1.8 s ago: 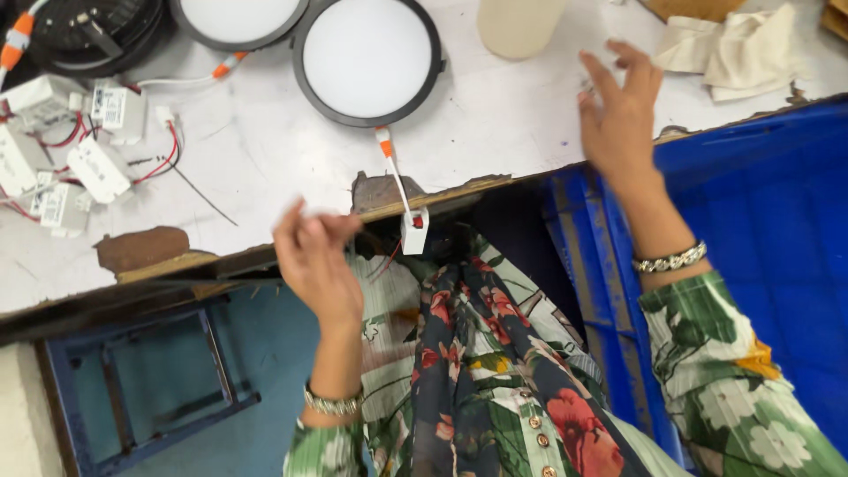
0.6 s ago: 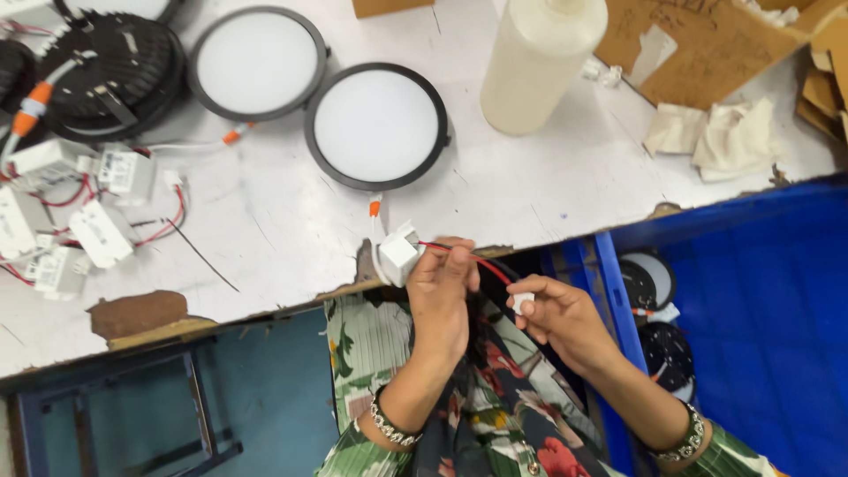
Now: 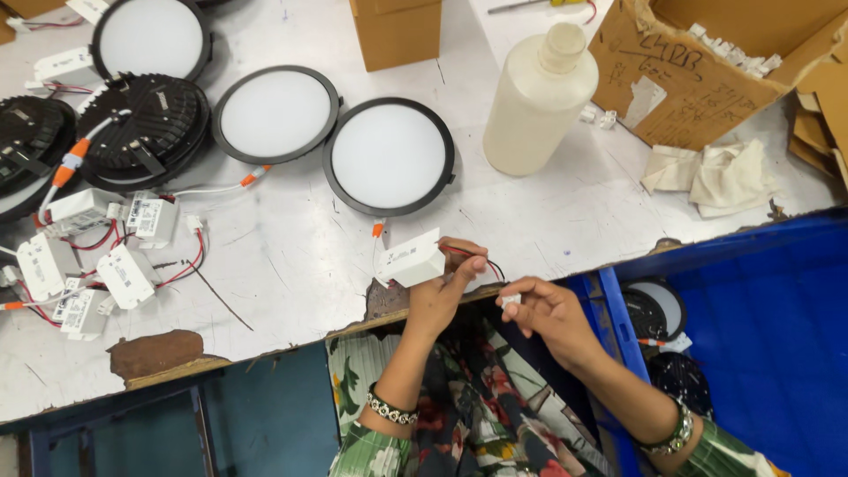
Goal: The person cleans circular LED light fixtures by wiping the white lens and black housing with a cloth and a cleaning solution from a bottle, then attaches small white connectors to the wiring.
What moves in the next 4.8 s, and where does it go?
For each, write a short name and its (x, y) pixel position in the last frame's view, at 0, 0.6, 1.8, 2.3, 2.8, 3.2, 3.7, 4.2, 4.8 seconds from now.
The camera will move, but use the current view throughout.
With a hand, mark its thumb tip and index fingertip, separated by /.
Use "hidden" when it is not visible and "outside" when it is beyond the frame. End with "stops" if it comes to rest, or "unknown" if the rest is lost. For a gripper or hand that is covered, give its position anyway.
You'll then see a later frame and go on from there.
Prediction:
white LED driver box with wires: (413, 260) (401, 265) (395, 280) (415, 273) (396, 278) (405, 287) (405, 289) (405, 291) (410, 296)
small white wire connector: (510, 301) (512, 294) (514, 282) (521, 283) (511, 290) (518, 247) (514, 253) (504, 259) (513, 255)
left hand: (481, 259)/(478, 252) (484, 264)/(474, 254) (486, 261)/(480, 256) (497, 251)/(491, 246) (478, 246)/(473, 243) (487, 252)/(484, 248) (487, 257)/(486, 251) stops
right hand: (509, 309)/(501, 298) (510, 302)/(506, 285) (505, 295)/(519, 279) (509, 293)/(531, 285) (506, 304)/(521, 289) (519, 261)/(524, 250) (513, 267)/(521, 249) (509, 269)/(515, 260) (515, 265)/(512, 248)

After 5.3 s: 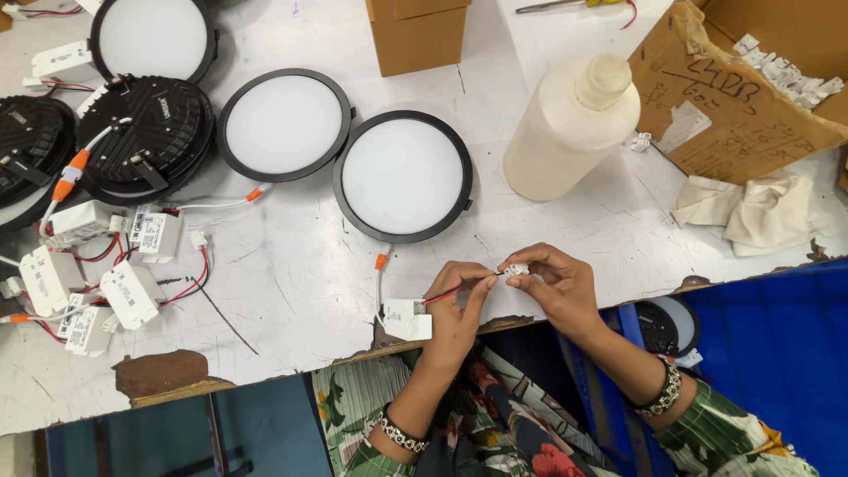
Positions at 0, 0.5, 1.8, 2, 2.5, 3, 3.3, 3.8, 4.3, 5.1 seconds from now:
small white wire connector: (517, 270) (509, 278) (506, 282) (507, 281) (509, 280) (509, 277) (500, 284) (505, 281) (512, 285) (517, 284)
left hand: (493, 280)/(489, 274) (487, 279)/(484, 274) (492, 285)/(490, 277) (492, 284)/(491, 278) (493, 284)/(495, 278) (482, 284)/(486, 278) (473, 281)/(477, 275) (481, 288)/(483, 283) (485, 286)/(487, 281) (493, 292)/(492, 284)
right hand: (511, 281)/(509, 264) (507, 287)/(503, 269) (505, 291)/(503, 280) (505, 289)/(504, 276) (506, 287)/(504, 276) (508, 283)/(505, 271) (498, 291)/(497, 277) (506, 289)/(502, 278) (505, 296)/(503, 276) (509, 294)/(508, 276)

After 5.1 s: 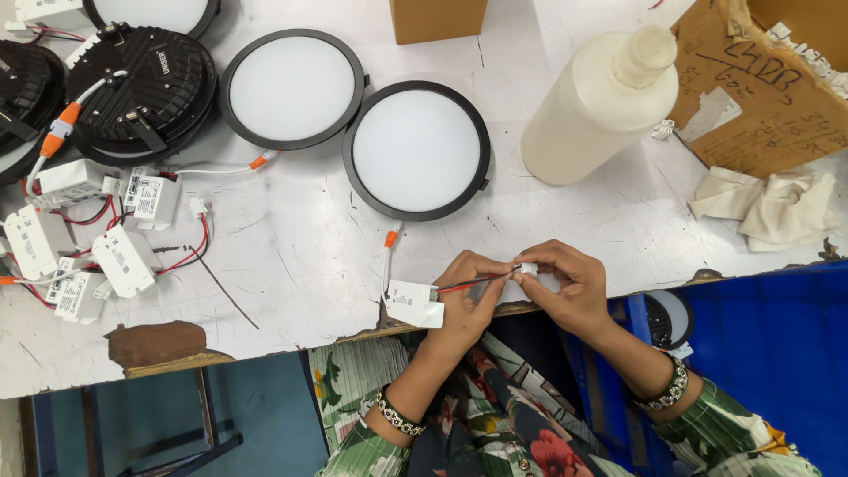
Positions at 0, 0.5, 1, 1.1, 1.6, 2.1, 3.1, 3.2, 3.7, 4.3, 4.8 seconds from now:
white LED driver box with wires: (415, 303) (406, 303) (408, 305) (407, 304) (409, 304) (409, 305) (468, 287) (482, 291) (482, 291) (508, 268) (506, 273)
small white wire connector: (527, 269) (527, 271) (529, 270) (528, 269) (524, 267) (524, 271) (571, 223) (578, 230) (589, 244) hidden hidden
left hand: (503, 276)/(502, 269) (501, 274)/(498, 268) (504, 277)/(498, 269) (505, 277)/(498, 269) (505, 273)/(498, 265) (504, 277)/(497, 271) (464, 324)/(461, 294) (455, 319)/(451, 290) (451, 314)/(432, 273) (490, 297)/(478, 255) (311, 237)/(286, 209)
right hand: (519, 279)/(519, 260) (521, 279)/(518, 262) (521, 280)/(520, 262) (520, 279)/(520, 262) (519, 275)/(516, 256) (516, 279)/(513, 261) (561, 230)/(567, 202) (569, 235)/(577, 202) (585, 218)/(590, 202) (576, 222)/(577, 212) (580, 229)/(586, 219)

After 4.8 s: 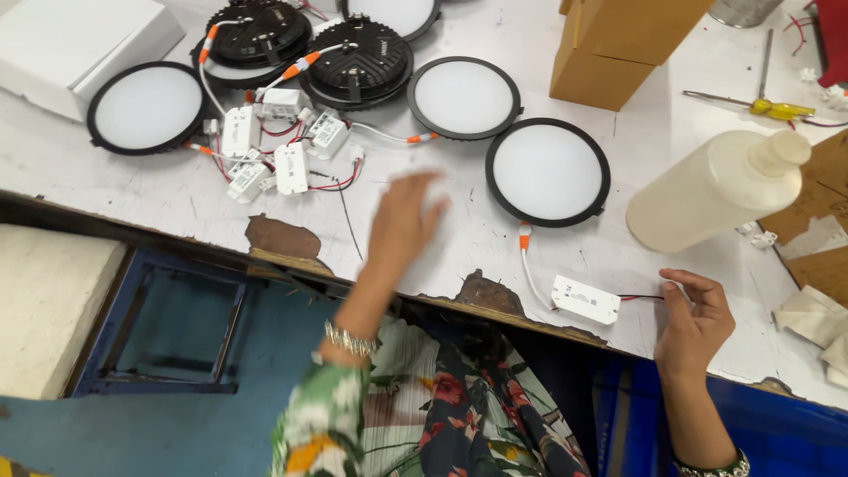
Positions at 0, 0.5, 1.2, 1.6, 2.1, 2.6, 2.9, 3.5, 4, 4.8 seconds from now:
round LED light fixture with black rim: (547, 172) (547, 172) (547, 172) (547, 172) (543, 160) (546, 170) (547, 167) (543, 162) (538, 164) (546, 195)
white LED driver box with wires: (584, 301) (584, 301) (584, 301) (577, 307) (573, 283) stops
white cleaning cloth: (819, 325) (819, 325) (819, 325) (819, 325) (819, 325) (842, 285) (817, 113) (777, 147) (775, 142) (521, 147)
white plastic bottle: (713, 192) (713, 192) (713, 192) (713, 192) (713, 192) (713, 192) (713, 192) (707, 177) (685, 185) (706, 196)
white LED driver box with printed label: (326, 134) (326, 134) (361, 168) (369, 158) (341, 157) stops
left hand: (444, 202)/(436, 174) (412, 150)/(411, 136) (442, 184)/(447, 158) (427, 174)/(431, 163) (497, 153)/(476, 152) (506, 160)/(484, 161) (506, 158)/(490, 156) (504, 153)/(487, 155) (498, 153)/(484, 151) (492, 153)/(483, 161)
right hand: (667, 287)/(677, 279) (666, 289)/(674, 281) (667, 281)/(673, 278) (604, 328)/(622, 292) (670, 272)/(676, 264) (847, 306)/outside (803, 130)/(831, 115) (667, 196)/(773, 149) (679, 187)/(767, 150) (521, 175)/(513, 150)

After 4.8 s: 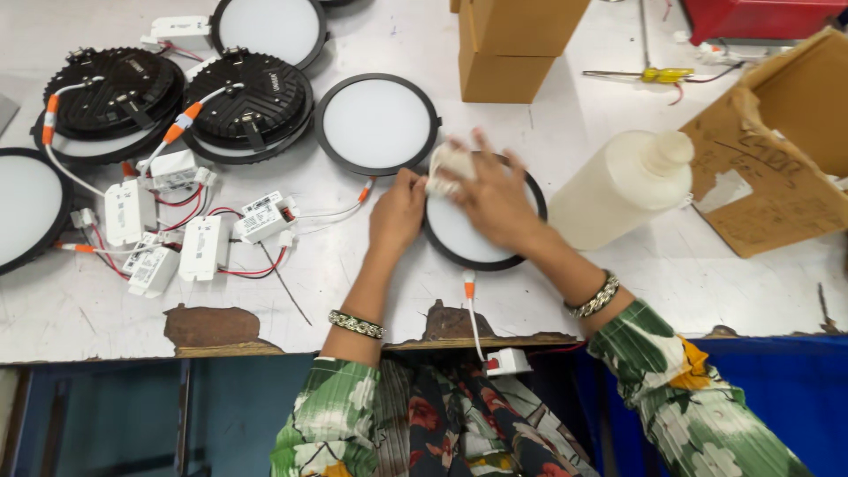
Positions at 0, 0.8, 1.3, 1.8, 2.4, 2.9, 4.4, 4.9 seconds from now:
round LED light fixture with black rim: (485, 209) (485, 214) (481, 215) (488, 221) (497, 220) (496, 222) (505, 221) (504, 218)
white cleaning cloth: (450, 168) (441, 187) (521, 206) (439, 230) (447, 241) (533, 271) (536, 261) (465, 240)
left hand: (424, 178)/(417, 186) (418, 172)/(421, 189) (428, 177)/(427, 187) (433, 178)/(433, 184) (441, 178)/(442, 183) (443, 179)/(442, 187) (453, 181)/(450, 189) (450, 183)/(448, 193)
right hand: (456, 197)/(443, 173) (438, 219)/(432, 205) (511, 235)/(506, 211) (447, 272)/(430, 240) (445, 285)/(434, 256) (531, 305)/(519, 282) (524, 305)/(513, 270) (458, 283)/(450, 253)

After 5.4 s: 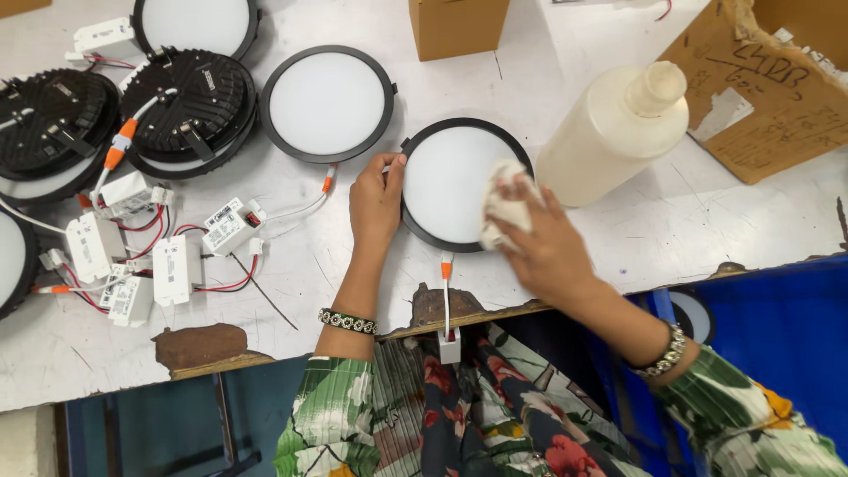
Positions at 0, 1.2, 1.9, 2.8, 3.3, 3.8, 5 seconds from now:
round LED light fixture with black rim: (465, 184) (458, 183) (455, 193) (468, 232) (470, 240) (472, 245) (460, 237)
white cleaning cloth: (506, 205) (673, 42) (661, 131) (551, 236) (461, 188) (438, 190) (492, 173)
white plastic bottle: (612, 135) (612, 135) (617, 173) (576, 164) stops
left hand: (401, 158)/(403, 166) (395, 156)/(396, 164) (391, 162)/(391, 168) (426, 186)/(426, 193) (423, 184)/(426, 196) (418, 186)/(426, 193) (408, 185)/(410, 199)
right hand: (499, 248)/(488, 218) (635, 89)/(676, 56) (588, 194)/(657, 140) (567, 257)/(553, 256) (467, 231)/(457, 210) (448, 230)/(436, 209) (499, 207)/(487, 186)

